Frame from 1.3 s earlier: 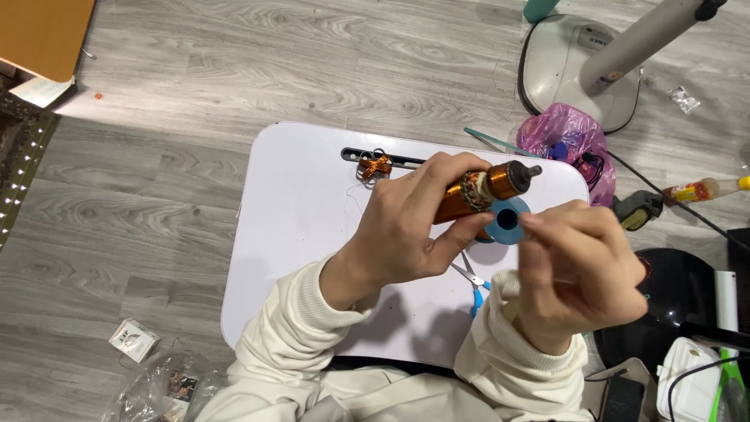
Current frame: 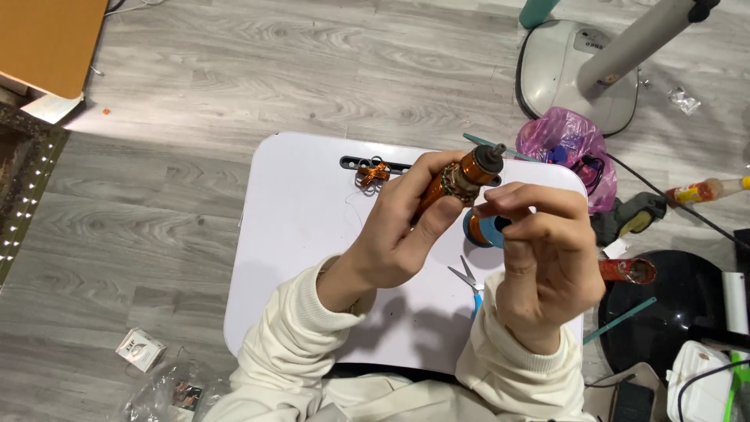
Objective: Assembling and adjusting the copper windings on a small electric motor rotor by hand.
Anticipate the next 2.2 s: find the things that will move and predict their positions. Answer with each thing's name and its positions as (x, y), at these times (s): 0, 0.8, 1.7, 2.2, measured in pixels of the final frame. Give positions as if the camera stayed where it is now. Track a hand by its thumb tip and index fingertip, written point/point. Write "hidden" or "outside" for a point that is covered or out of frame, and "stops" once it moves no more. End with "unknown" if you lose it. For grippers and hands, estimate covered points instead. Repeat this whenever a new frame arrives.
copper-wound motor rotor: (457, 183) (463, 193) (471, 203) (475, 205)
left hand: (456, 201)/(473, 164) (453, 206)/(481, 178) (462, 218)/(497, 194) (466, 225)/(491, 183)
right hand: (521, 236)/(514, 231) (537, 257)/(538, 254) (482, 235)/(501, 236) (520, 238)/(523, 237)

